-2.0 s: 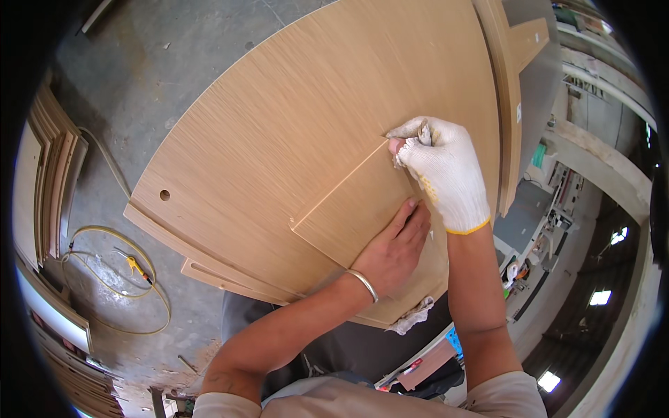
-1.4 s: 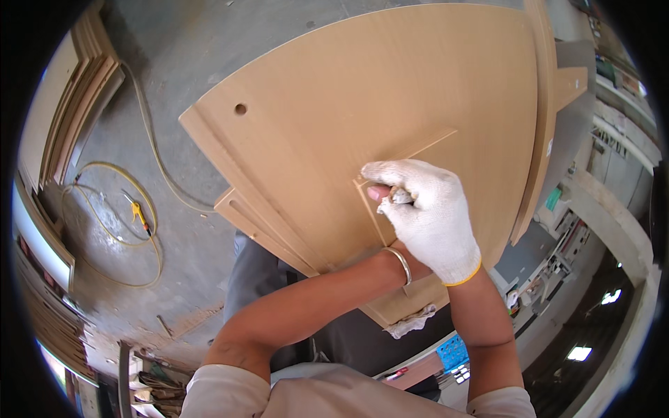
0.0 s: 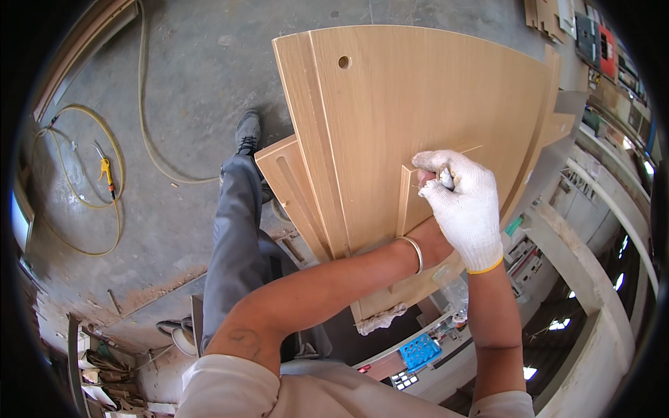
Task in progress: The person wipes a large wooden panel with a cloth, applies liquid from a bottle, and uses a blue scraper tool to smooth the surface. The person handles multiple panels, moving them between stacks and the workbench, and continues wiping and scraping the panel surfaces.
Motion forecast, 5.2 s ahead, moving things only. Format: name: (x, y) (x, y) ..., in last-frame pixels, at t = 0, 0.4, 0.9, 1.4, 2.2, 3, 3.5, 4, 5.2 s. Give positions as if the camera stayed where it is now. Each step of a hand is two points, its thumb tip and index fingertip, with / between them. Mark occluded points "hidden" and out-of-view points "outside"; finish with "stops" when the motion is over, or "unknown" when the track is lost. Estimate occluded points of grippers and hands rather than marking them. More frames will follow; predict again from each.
small rectangular wooden panel: (423, 211) (423, 211) (423, 211) (423, 211) (405, 206) (363, 239) (372, 287) (190, 156) hidden
paper-wrapped filler crayon: (445, 179) (438, 180) (451, 183) (487, 281) hidden hidden hidden hidden hidden
left hand: (449, 243)/(464, 233) (448, 246)/(460, 236) (449, 247)/(457, 236) (427, 234)/(446, 219) (367, 188)/(426, 159) (304, 219)/(352, 214) (316, 261)/(289, 245) (182, 134)/(190, 149) unknown
right hand: (429, 181)/(422, 165) (418, 183)/(411, 165) (423, 177)/(423, 157) (506, 275)/(491, 263) (306, 355)/(312, 345) (365, 310)/(378, 307) (364, 287)/(378, 271) (292, 291)/(301, 231) unknown

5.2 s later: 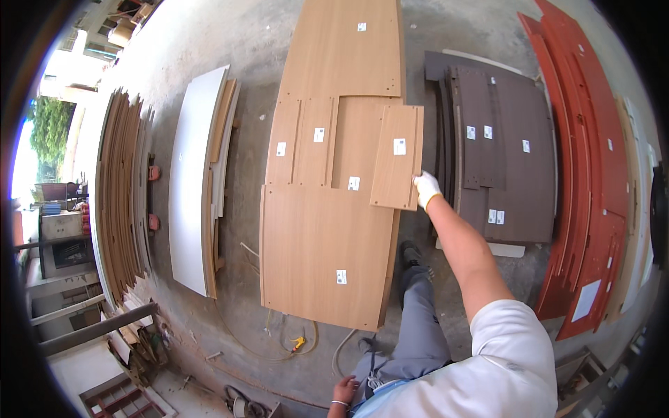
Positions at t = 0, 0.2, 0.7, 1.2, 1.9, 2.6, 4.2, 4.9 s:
small rectangular wooden panel: (398, 157) (391, 152) (389, 151) (387, 150) (377, 147) (372, 144) hidden hidden
left hand: (351, 380)/(355, 376) (361, 376)/(365, 373) (368, 360)/(371, 358) (372, 355)/(375, 353) (376, 347)/(379, 346) (392, 355)/(394, 351) (422, 404)/(422, 400) outside
right hand: (411, 175)/(411, 170) (406, 170)/(408, 165) (404, 172)/(408, 167) (399, 172)/(405, 161) (392, 169)/(399, 152) (390, 179)/(395, 160) unknown

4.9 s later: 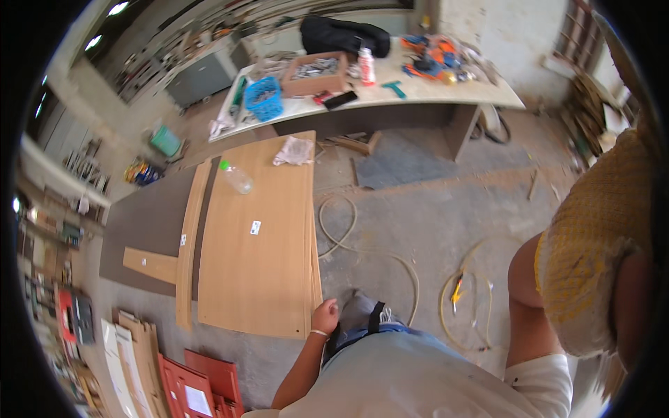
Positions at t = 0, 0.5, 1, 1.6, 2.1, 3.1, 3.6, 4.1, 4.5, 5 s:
large wooden panel with corner holes: (256, 240) (256, 240) (256, 240) (263, 241) (273, 249) (277, 258) (284, 246) stops
pale pinkish cloth: (295, 153) (295, 153) (295, 153) (294, 151) (297, 148) (269, 188) stops
left hand: (337, 304)/(337, 299) (325, 262)/(315, 250) (330, 277)/(311, 276) (337, 276)/(323, 281) (315, 262)/(305, 269) (250, 330)/(257, 331) (227, 328)/(231, 328) (220, 326)/(224, 325) stops

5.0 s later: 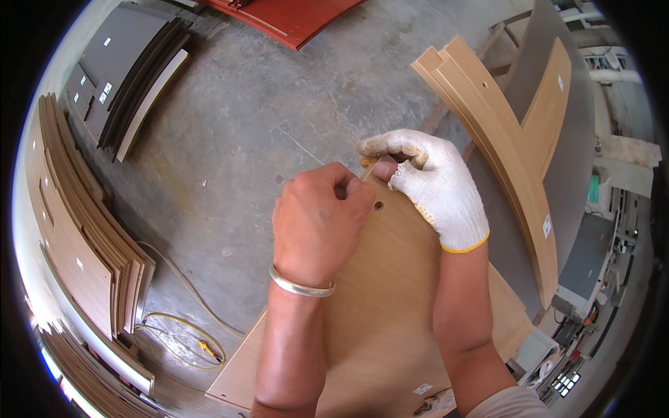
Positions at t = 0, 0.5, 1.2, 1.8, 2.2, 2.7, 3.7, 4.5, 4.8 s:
paper-wrapped filler crayon: hidden hidden hidden hidden (436, 400) (411, 144) (389, 161) (444, 145) (411, 157)
left hand: (344, 185)/(345, 188) (305, 182)/(311, 179) (277, 93)/(267, 97) (284, 102)/(279, 107) (326, 150)/(318, 158) (324, 194)/(320, 194) (308, 158)/(307, 159) (309, 156)/(304, 149) (304, 156)/(299, 150)
right hand: (385, 166)/(369, 151) (384, 146)/(373, 136) (392, 406)/(399, 396) outside (430, 399)/(436, 394) (402, 160)/(396, 146) (390, 174)/(388, 168) (413, 152)/(415, 141) (394, 169)/(383, 157)

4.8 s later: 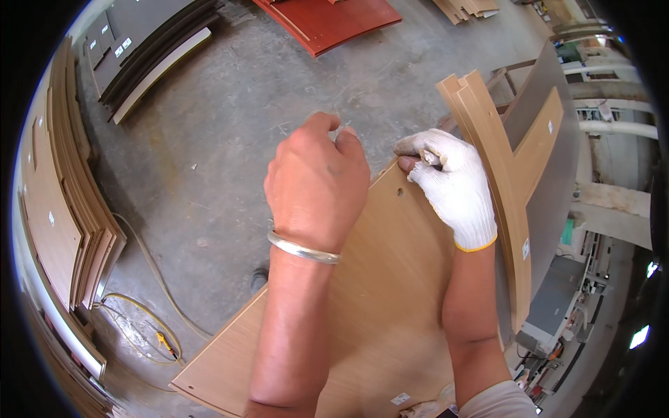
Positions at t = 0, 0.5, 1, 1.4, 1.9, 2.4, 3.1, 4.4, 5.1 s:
paper-wrapped filler crayon: (430, 158) (408, 152) (434, 160) (417, 161) (395, 149) (410, 156) (450, 160) (430, 133) (428, 195)
left hand: (342, 135)/(331, 132) (339, 129)/(329, 126) (324, 121)/(316, 116) (319, 122)/(310, 116) (315, 122)/(310, 116) (318, 118)/(313, 112) (322, 124)/(315, 115) (328, 125)/(321, 115) (252, 155)/(265, 143)
right hand: (413, 165)/(405, 153) (403, 167)/(397, 159) (412, 165)/(404, 152) (403, 169)/(395, 159) (400, 156)/(398, 146) (406, 171)/(395, 163) (426, 160)/(420, 142) (424, 149)/(410, 146) (437, 196)/(408, 187)

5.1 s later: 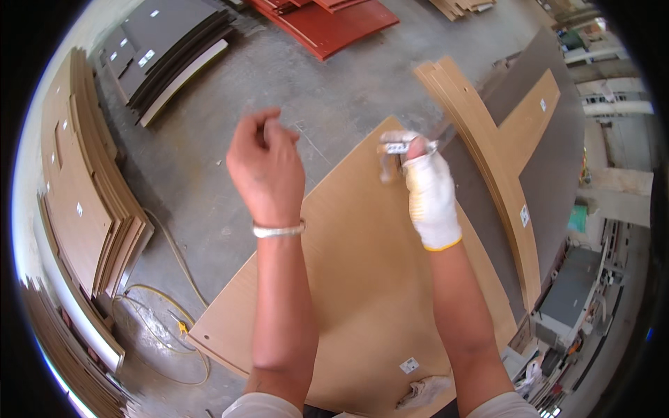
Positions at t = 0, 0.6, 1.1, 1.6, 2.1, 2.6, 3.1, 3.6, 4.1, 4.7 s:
paper-wrapped filler crayon: (403, 147) (368, 155) (354, 166) (346, 165) (368, 156) (345, 157) (355, 150) (349, 162) (433, 203) (408, 337)
left hand: (274, 125)/(283, 118) (326, 179)/(328, 180) (316, 192)/(322, 185) (320, 192)/(328, 190) (315, 190)/(323, 185) (316, 190)/(323, 185) (318, 190)/(322, 187) (318, 190)/(320, 189) (372, 192)/(353, 154) (382, 265)/(383, 229)
right hand: (409, 145)/(388, 144) (358, 166)/(352, 162) (354, 181)/(344, 167) (361, 177)/(338, 162) (361, 169)/(357, 156) (346, 167)/(349, 167) (343, 168)/(346, 169) (349, 176)/(346, 170) (418, 203)/(416, 193) (404, 337)/(401, 332)

